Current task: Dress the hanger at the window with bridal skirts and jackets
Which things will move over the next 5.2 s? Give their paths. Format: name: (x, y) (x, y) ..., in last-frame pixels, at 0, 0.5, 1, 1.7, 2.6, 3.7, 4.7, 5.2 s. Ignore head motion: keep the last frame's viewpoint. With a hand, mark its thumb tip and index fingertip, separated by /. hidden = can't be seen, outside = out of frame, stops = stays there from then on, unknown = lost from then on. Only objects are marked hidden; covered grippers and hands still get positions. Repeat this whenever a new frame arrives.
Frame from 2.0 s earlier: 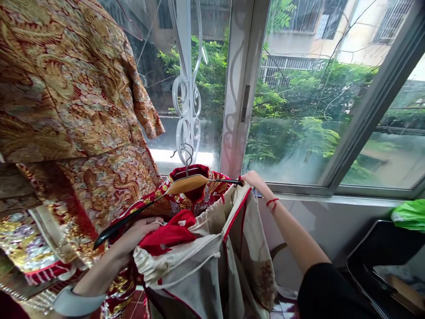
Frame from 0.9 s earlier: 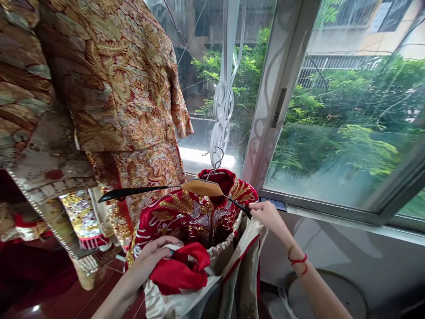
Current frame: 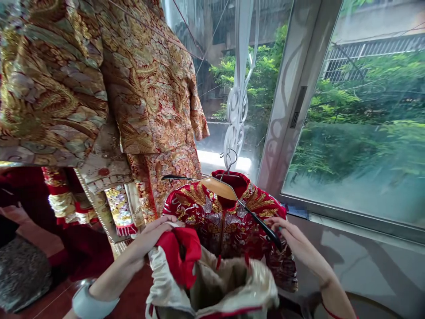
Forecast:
wooden hanger with black arms: (219, 188) (231, 187) (234, 187) (232, 189) (229, 189) (229, 188) (231, 187) (232, 187)
cream bridal skirt with red trim: (209, 288) (189, 286) (188, 291) (200, 275) (215, 256) (213, 262) (265, 250) (255, 249)
left hand: (177, 227)/(176, 224) (181, 219)/(181, 215) (172, 218)/(170, 219) (186, 199)/(186, 199) (214, 189)/(211, 197) (211, 194)/(213, 190) unknown
right hand: (273, 227)/(262, 220) (277, 201)/(263, 193) (281, 193)/(266, 188) (281, 192)/(265, 188) (269, 192)/(256, 188) (256, 299)/(251, 299) (358, 215)/(334, 214) (337, 224)/(345, 235)

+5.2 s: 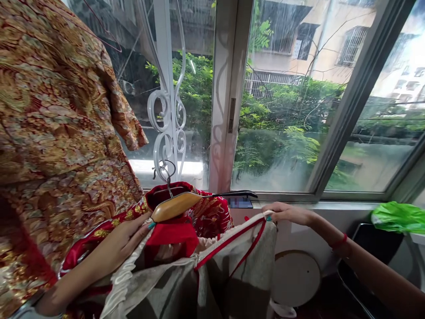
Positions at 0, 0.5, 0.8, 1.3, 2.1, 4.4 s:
cream bridal skirt with red trim: (203, 276) (208, 278) (210, 268) (207, 259) (202, 267) (177, 282)
left hand: (153, 224)/(164, 214) (152, 225)/(158, 215) (151, 225)/(158, 217) (152, 225)/(157, 221) (154, 224)/(153, 230) (121, 224)/(123, 226)
right hand: (266, 217)/(272, 225) (263, 240)/(260, 235) (266, 220)/(254, 211) (260, 197)/(248, 188) (257, 180)/(250, 185) (231, 191)/(224, 197)

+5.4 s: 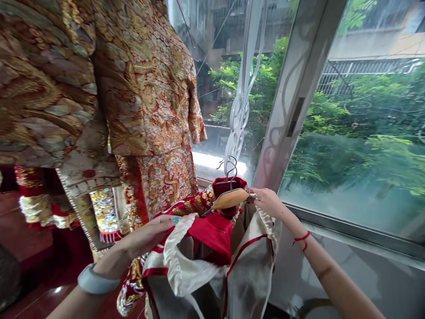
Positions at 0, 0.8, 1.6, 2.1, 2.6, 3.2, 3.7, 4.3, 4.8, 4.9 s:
wooden hanger with black arms: (230, 198) (232, 200) (230, 200) (224, 199) (222, 198) stops
cream bridal skirt with red trim: (216, 270) (213, 283) (213, 276) (202, 288) (204, 281) (206, 275) (204, 278) (201, 282) stops
left hand: (181, 221)/(182, 224) (160, 225)/(163, 219) (134, 259)/(142, 241) (122, 240)/(130, 235) (154, 225)/(150, 234) (166, 187)/(156, 195) (198, 202)/(197, 205) (178, 231)/(191, 227) (195, 240)/(195, 240) (197, 222)/(193, 218)
right hand: (251, 198)/(247, 197) (259, 203)/(250, 197) (255, 201)/(248, 196) (252, 207)/(248, 207) (249, 205)/(246, 207) (249, 211)/(242, 205) (245, 209)/(238, 204) stops

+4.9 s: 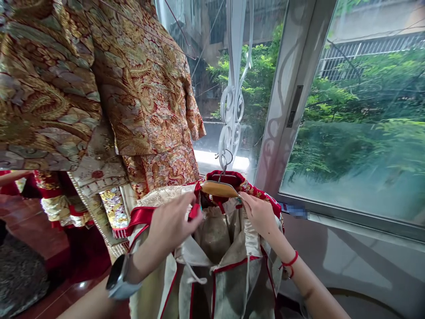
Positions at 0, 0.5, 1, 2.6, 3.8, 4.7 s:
cream bridal skirt with red trim: (206, 266) (207, 258) (204, 253) (214, 252) (222, 263) (228, 248)
left hand: (198, 212)/(194, 209) (177, 185)/(175, 192) (180, 178)/(175, 186) (190, 194)/(188, 190) (193, 201)/(194, 196) (193, 200)/(191, 199)
right hand: (243, 199)/(237, 195) (240, 201)/(238, 189) (181, 193)/(181, 196) (246, 216)/(243, 205) (261, 201)/(260, 215) (341, 266)/(327, 238)

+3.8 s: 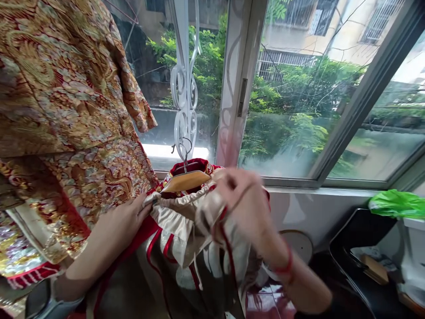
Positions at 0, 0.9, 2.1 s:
cream bridal skirt with red trim: (189, 257) (195, 241) (180, 254)
left hand: (147, 204)/(148, 199) (147, 203)/(144, 203) (144, 200)/(138, 190)
right hand: (221, 186)/(221, 199) (278, 220)/(270, 203) (244, 227)/(251, 205)

